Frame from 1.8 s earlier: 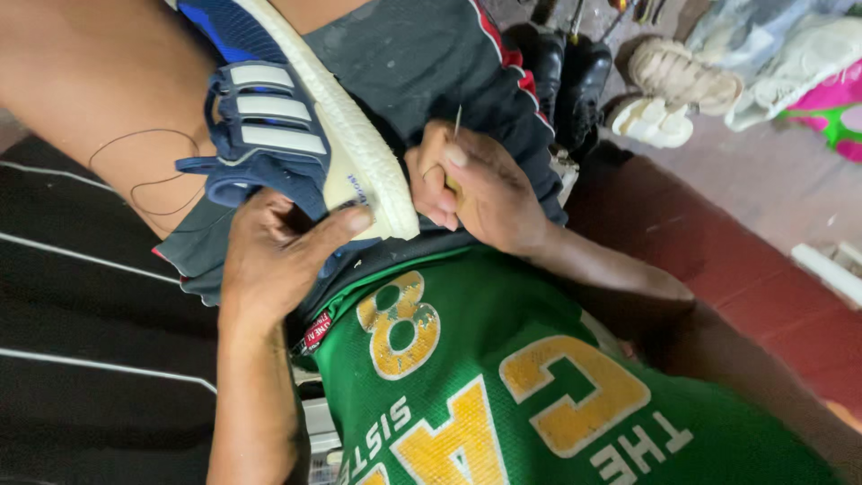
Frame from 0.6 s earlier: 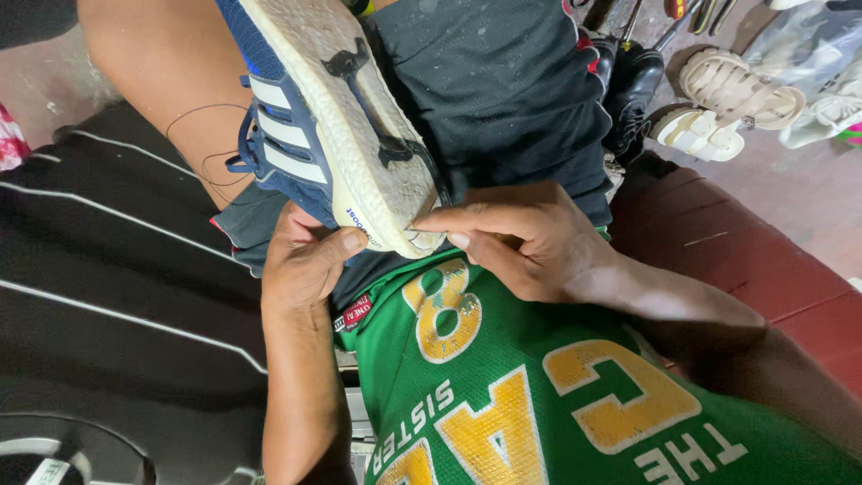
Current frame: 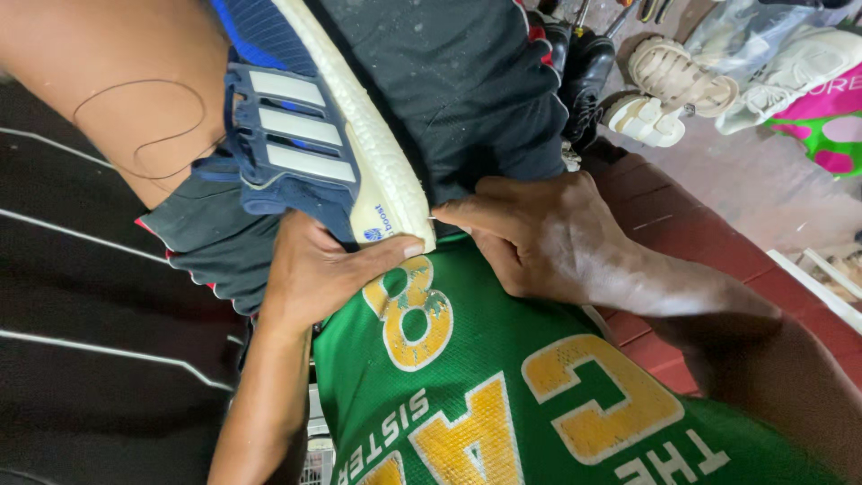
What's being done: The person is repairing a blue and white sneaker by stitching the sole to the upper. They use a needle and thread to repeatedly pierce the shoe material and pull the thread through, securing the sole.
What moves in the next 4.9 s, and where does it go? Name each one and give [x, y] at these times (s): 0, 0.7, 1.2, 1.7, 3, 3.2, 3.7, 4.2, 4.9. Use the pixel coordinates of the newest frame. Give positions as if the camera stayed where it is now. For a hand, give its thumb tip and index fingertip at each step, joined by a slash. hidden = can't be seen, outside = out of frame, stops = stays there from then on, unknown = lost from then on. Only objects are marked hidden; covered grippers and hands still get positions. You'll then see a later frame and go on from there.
blue and white sneaker: [321, 132] [325, 132] [325, 133] [316, 136] [360, 126] [350, 120] [329, 131] [328, 131] [338, 138]
wooden-handled stitching needle (awl): [439, 220] [442, 222] [437, 214] [467, 221] [502, 167] [493, 171] [463, 186] [448, 192] [458, 204]
thin black thread: [141, 124] [141, 124] [141, 124] [141, 124] [124, 148] [110, 160] [141, 153] [146, 140] [164, 136]
left hand: [412, 247]/[407, 221] [426, 254]/[411, 220] [428, 243]/[405, 209] [416, 240]/[403, 210] [313, 252]/[305, 253] [229, 270]/[258, 274] [358, 210]/[372, 204] [359, 214]/[370, 214] [363, 219]/[381, 208]
right hand: [475, 222]/[445, 207] [474, 223]/[445, 212] [459, 226]/[447, 215] [439, 225]/[441, 216] [501, 182]/[487, 172] [495, 184]/[476, 174] [472, 192]/[458, 183] [462, 189]/[442, 182] [452, 222]/[458, 197]

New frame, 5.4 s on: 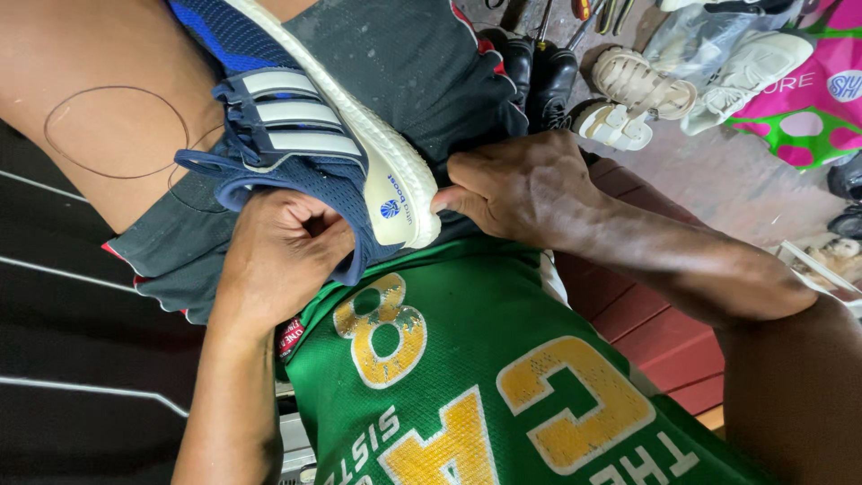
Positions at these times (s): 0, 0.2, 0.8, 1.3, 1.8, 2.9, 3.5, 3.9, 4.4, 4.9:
blue and white sneaker: [310, 135] [324, 132] [281, 129] [294, 111] stops
wooden-handled stitching needle (awl): hidden hidden hidden [498, 189] [517, 139] [457, 148] [474, 130] [471, 165] [466, 172] [451, 166]
thin black thread: [117, 132] [130, 126] [114, 118] [141, 120] [134, 121] [142, 118] stops
left hand: [353, 225]/[345, 235] [371, 218]/[371, 215] [262, 217]/[256, 209] [450, 222]/[443, 185] [286, 185]/[282, 180] [415, 207]/[407, 191] [411, 203]/[400, 191] [405, 196]/[394, 185] [404, 194]/[393, 179] [400, 198]/[391, 186]
right hand: [435, 205]/[480, 189] [444, 204]/[487, 189] [492, 182]/[554, 174] [474, 206]/[552, 187] [483, 163]/[477, 142] [454, 186]/[450, 199] [466, 167]/[495, 190] [422, 207]/[419, 189] [410, 208]/[413, 180] [418, 202]/[427, 189]

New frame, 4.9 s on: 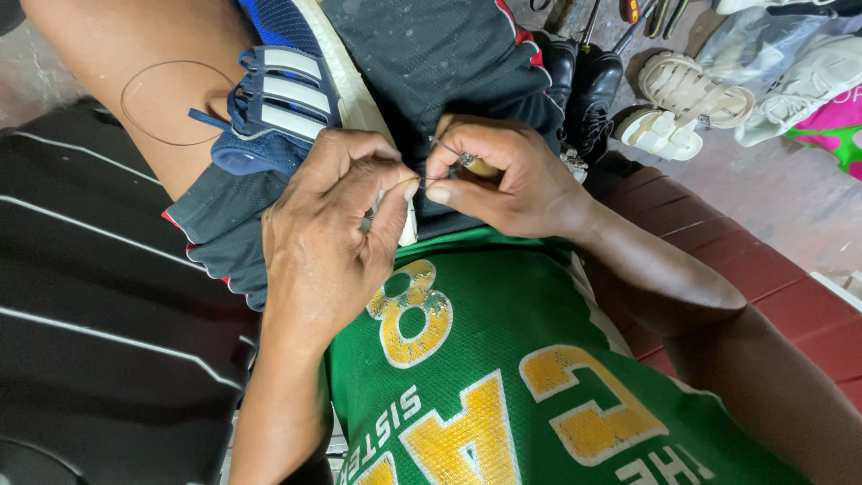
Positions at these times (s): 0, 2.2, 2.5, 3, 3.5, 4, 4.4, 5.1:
blue and white sneaker: [303, 94] [303, 94] [303, 94] [326, 128] [325, 125] [332, 117] [328, 121] [320, 128]
wooden-handled stitching needle (awl): [466, 160] hidden hidden [472, 201] [466, 190] [470, 197] [469, 196] [521, 195]
thin black thread: [176, 104] [170, 115] [176, 115] [163, 121] [194, 149] [245, 242] [319, 229] [441, 207]
left hand: [411, 189]/[402, 176] [458, 249]/[391, 94] [449, 248]/[417, 129] [349, 220]/[353, 190] [295, 222]/[305, 214] [192, 243]/[177, 286] [298, 233]/[278, 205] [338, 220]/[356, 219]
right hand: [432, 194]/[441, 182] [587, 210]/[549, 162] [467, 230]/[440, 191] [424, 249]/[423, 157] [416, 236]/[416, 143] [419, 242]/[414, 162] [420, 246]/[414, 159] [477, 237]/[475, 126]

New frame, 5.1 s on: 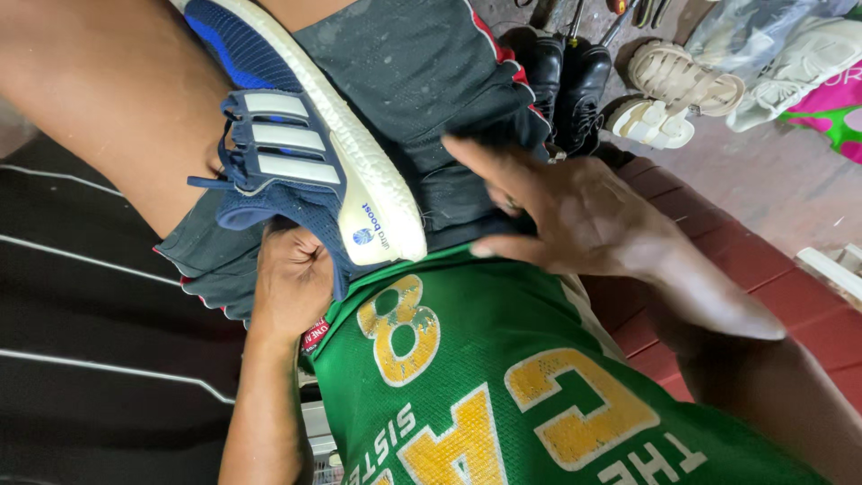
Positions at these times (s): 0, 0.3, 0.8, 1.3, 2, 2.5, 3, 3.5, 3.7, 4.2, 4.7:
blue and white sneaker: [307, 148] [309, 141] [311, 140] [309, 142] [300, 134] [310, 155] [311, 158] [297, 156] [294, 155] [308, 161] [281, 144]
wooden-handled stitching needle (awl): [509, 202] [458, 204] [516, 163] [497, 147] [447, 148] [463, 203] [479, 259] [453, 259] [443, 259] [420, 259] [472, 222]
thin black thread: [434, 216] [428, 208] [465, 153] [429, 188] [395, 195] [372, 200] [405, 260] [382, 259] [378, 258] [374, 258] [365, 238]
left hand: [332, 235]/[350, 234] [337, 228]/[319, 255] [329, 244]/[331, 238] [323, 242]/[289, 264] [355, 253]/[333, 220] [325, 268]/[329, 218] [334, 269]/[335, 223] [325, 268]/[323, 226] [322, 270]/[321, 226] [336, 280]/[339, 233] [336, 263]/[324, 218]
right hand: [468, 246]/[458, 137] [425, 245]/[425, 198] [486, 184]/[502, 194] [488, 173]/[482, 191] [443, 153]/[454, 194] [468, 197]/[438, 183] [441, 320]/[419, 237] [588, 60]/[576, 63] [558, 114]/[540, 110] [446, 260]/[410, 251] [428, 265]/[416, 216]

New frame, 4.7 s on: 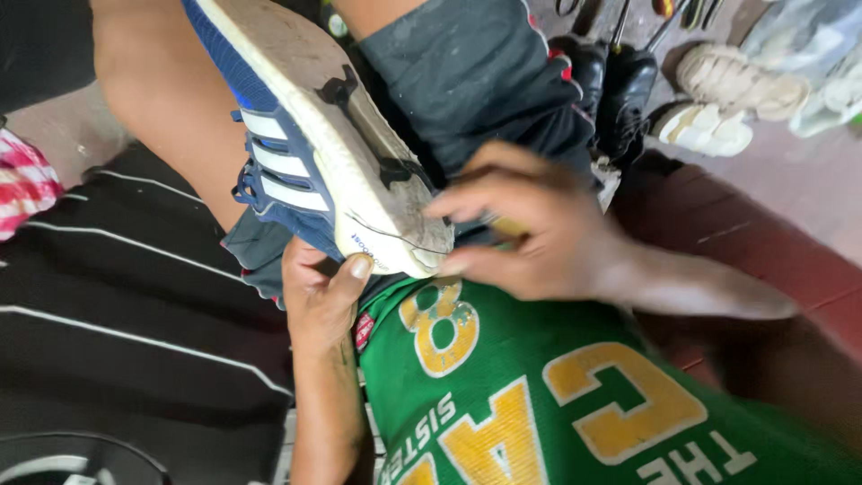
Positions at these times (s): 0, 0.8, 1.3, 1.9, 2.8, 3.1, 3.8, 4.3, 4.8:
blue and white sneaker: [323, 141] [331, 146] [341, 149] [347, 158] [361, 160] [361, 159] [370, 159] [372, 157] [388, 165]
wooden-handled stitching needle (awl): [504, 226] [465, 237] [444, 244] [465, 235] [477, 228] [466, 228] hidden hidden hidden
thin black thread: [397, 236] [419, 248] [233, 182] stops
left hand: [367, 258]/[358, 215] [360, 255]/[356, 212] [366, 263]/[364, 220] [416, 274]/[397, 241] [437, 276]/[430, 252] [439, 267]/[430, 240] [442, 261]/[433, 237] [407, 261]/[375, 249] [244, 292]/[216, 285]
right hand: [457, 266]/[448, 218] [701, 37]/[670, 50] [469, 251]/[430, 237] [495, 234]/[462, 223] [495, 231]/[487, 224] [483, 231]/[475, 223] [460, 226]/[464, 222] [468, 222]/[474, 219] [489, 215]/[492, 212]

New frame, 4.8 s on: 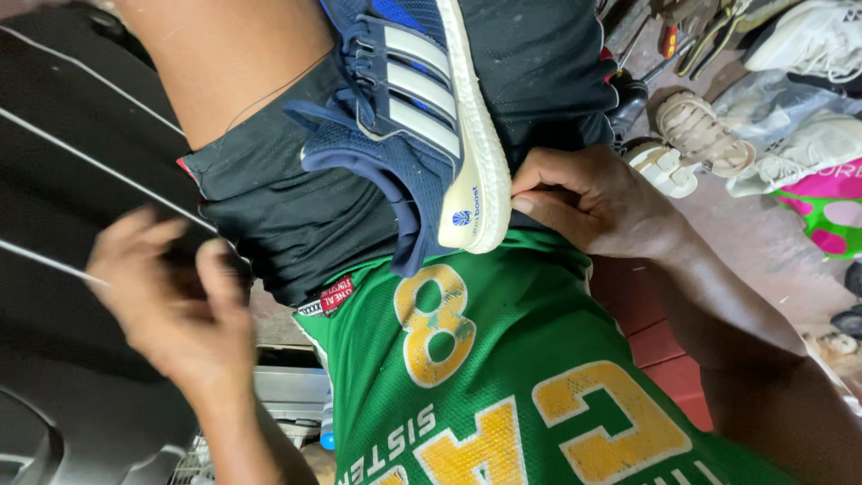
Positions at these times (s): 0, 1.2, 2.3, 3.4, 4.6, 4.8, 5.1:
blue and white sneaker: [418, 128] [390, 97] [395, 114] [388, 106] [340, 77] stops
wooden-handled stitching needle (awl): hidden hidden hidden hidden [525, 240] [547, 217] [559, 122]
thin black thread: [249, 115] [247, 87] [259, 108] [246, 118] [460, 240] [485, 228] hidden
left hand: [224, 243]/[193, 229] [395, 204]/[392, 221] [411, 213]/[416, 222] [370, 205]/[370, 191] [454, 212]/[467, 153] [446, 247]/[481, 162] [485, 261]/[476, 157]
right hand: [517, 202]/[518, 200] [507, 205]/[496, 198] [491, 221]/[507, 205] [553, 202]/[605, 205] [481, 265]/[474, 237] [516, 239]/[513, 239] [521, 159]/[516, 163]

